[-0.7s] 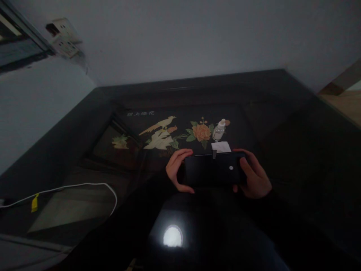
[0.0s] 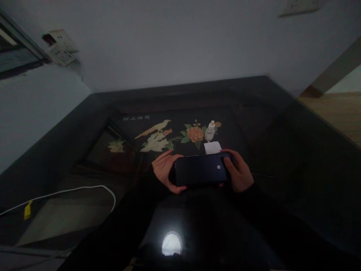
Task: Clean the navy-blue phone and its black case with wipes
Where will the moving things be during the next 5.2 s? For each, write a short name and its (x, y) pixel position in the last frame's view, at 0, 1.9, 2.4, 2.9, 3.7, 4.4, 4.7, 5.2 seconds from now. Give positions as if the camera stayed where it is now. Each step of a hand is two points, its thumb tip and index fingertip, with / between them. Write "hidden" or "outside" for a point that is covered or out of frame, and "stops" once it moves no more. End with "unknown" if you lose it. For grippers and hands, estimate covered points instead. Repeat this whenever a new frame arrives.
navy-blue phone: (202, 169) hidden hidden (168, 147) stops
black phone case: (204, 170) (185, 173) (190, 164) (199, 160) (204, 148) stops
right hand: (224, 156)/(222, 152) (203, 178)/(202, 178) (195, 171)/(198, 170) (199, 164)/(201, 161) (220, 154)/(219, 155) (219, 150)/(218, 152) (220, 149)/(219, 151) (215, 149)/(215, 149)

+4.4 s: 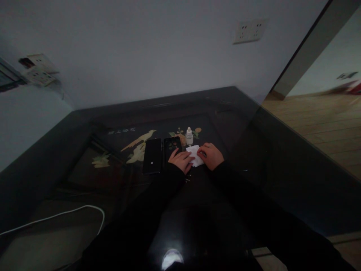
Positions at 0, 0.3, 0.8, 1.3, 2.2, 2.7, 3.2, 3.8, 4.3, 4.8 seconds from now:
left hand: (191, 163)/(194, 159) (191, 164)/(194, 159) (191, 163)/(195, 158) (191, 164)/(195, 158) (190, 164)/(194, 158) (190, 164)/(195, 158) (191, 165)/(195, 158) (187, 152)/(188, 144) (194, 139)/(189, 134) (193, 139)/(189, 133)
right hand: (198, 153)/(198, 154) (199, 151)/(199, 153) (195, 152)/(195, 152) (198, 147)/(196, 149) (204, 145)/(203, 146) (193, 149)/(193, 145) (197, 142)/(197, 143) (200, 134)/(199, 132) (187, 130)/(187, 131) (188, 129)/(188, 129)

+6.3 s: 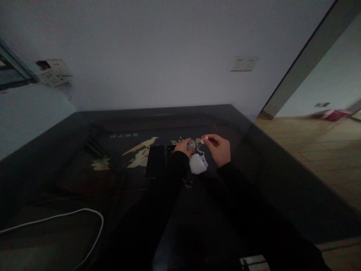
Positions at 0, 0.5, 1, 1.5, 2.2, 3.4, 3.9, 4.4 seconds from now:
black phone case: (170, 154) (170, 154) (170, 154) (170, 154) (170, 154) (176, 163) (176, 162) (177, 165)
white wipe: (198, 163) (198, 163) (198, 163) (198, 163) (198, 163) (194, 159) (179, 169) (181, 169)
left hand: (193, 148)/(190, 139) (193, 148)/(191, 143) (193, 148)/(190, 144) (194, 148)/(191, 143) (194, 149)/(191, 144) (168, 157)/(166, 156) (169, 161)/(169, 158) (171, 168)/(170, 157)
right hand: (204, 139)/(202, 138) (192, 137)/(191, 135) (189, 137)/(193, 136) (192, 141)/(192, 135) (191, 140)/(192, 137) (197, 157)/(196, 154) (183, 177)/(178, 178) (187, 175)/(185, 177)

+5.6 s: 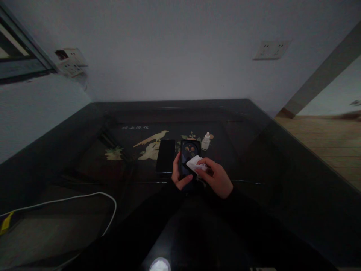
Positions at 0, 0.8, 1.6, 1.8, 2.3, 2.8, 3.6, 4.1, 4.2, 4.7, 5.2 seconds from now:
black phone case: (190, 163) (182, 159) (185, 160) (186, 161) (184, 161) (184, 161) (183, 164) (186, 165) (187, 165) (191, 159) (185, 163)
white wipe: (196, 163) (187, 167) (186, 174) (185, 174) (182, 171) (182, 171) (179, 168) (182, 170) (183, 170) (184, 173) (193, 162)
torn scrap of white wipe: hidden hidden hidden hidden hidden hidden (270, 179) (298, 197) stops
left hand: (192, 174)/(182, 152) (186, 170)/(184, 170) (193, 176)/(189, 169) (193, 175)/(191, 171) (187, 169)/(185, 169) (187, 170)/(184, 169) (184, 167)/(183, 166) (187, 169)/(186, 168) (189, 170)/(187, 169) (190, 172)/(189, 173) (177, 159)/(183, 153)
right hand: (197, 170)/(197, 168) (195, 174)/(197, 167) (197, 172)/(197, 175) (195, 175)/(195, 177) (193, 176)/(195, 180) (190, 177)/(193, 176) (265, 187)/(266, 192) (279, 184)/(275, 178) (247, 181)/(242, 174) (189, 172)/(183, 165) (193, 166)/(190, 153)

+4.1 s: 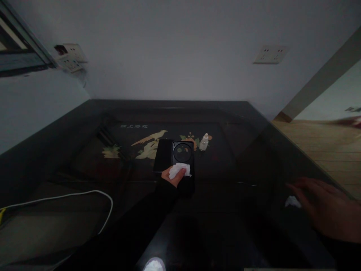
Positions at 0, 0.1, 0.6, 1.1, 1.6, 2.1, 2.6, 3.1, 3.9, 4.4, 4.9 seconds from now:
black phone case: (183, 165) (184, 165) (188, 159) (182, 163) (187, 160) (189, 158) (184, 160) (184, 161) (184, 161) (183, 161) (186, 160)
white wipe: (179, 170) (181, 170) (181, 173) (190, 162) (187, 169) (189, 169) (187, 179) (183, 188) (187, 179) (187, 179) (189, 175)
left hand: (185, 169)/(183, 169) (186, 170)/(185, 169) (187, 172)/(187, 173) (174, 159)/(181, 153) (178, 160)/(187, 156) (182, 164)/(184, 155) (178, 162)/(181, 154) (174, 162)/(194, 163) (177, 162)/(187, 158) (177, 165)/(179, 155) (180, 168)/(181, 156)
right hand: (274, 186)/(271, 181) (243, 183)/(239, 175) (186, 172)/(181, 165) (191, 167)/(188, 154) (184, 167)/(184, 167) (185, 167)/(185, 166) (185, 177)/(184, 175) (190, 184)/(182, 189) (183, 180)/(185, 178) (183, 178)/(186, 178) (186, 176)/(188, 175)

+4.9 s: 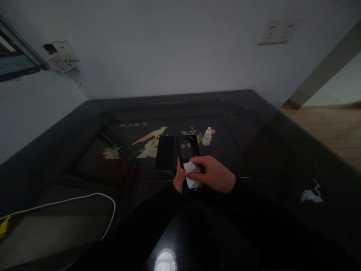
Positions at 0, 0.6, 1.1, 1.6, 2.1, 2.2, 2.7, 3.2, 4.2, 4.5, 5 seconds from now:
black phone case: (189, 158) (198, 171) (197, 170) (197, 172) (197, 172) (199, 173) (196, 169) (186, 159) stops
white wipe: (192, 175) (198, 153) (196, 160) (197, 155) (196, 161) (199, 153) (195, 164) (188, 176) (188, 176) (188, 178) (188, 183)
left hand: (182, 168)/(183, 154) (191, 178)/(189, 157) (189, 177)/(189, 157) (188, 177)/(189, 157) (188, 177)/(189, 158) (189, 179)/(191, 157) (185, 175)/(190, 158) (175, 167)/(184, 155) stops
right hand: (189, 175)/(191, 175) (193, 155)/(194, 154) (191, 160)/(193, 159) (192, 161)/(192, 157) (191, 159)/(193, 157) (193, 155)/(194, 152) (190, 164)/(193, 163) (184, 175)/(187, 175) (184, 176)/(186, 176) (184, 178)/(185, 178) (183, 179)/(186, 180)

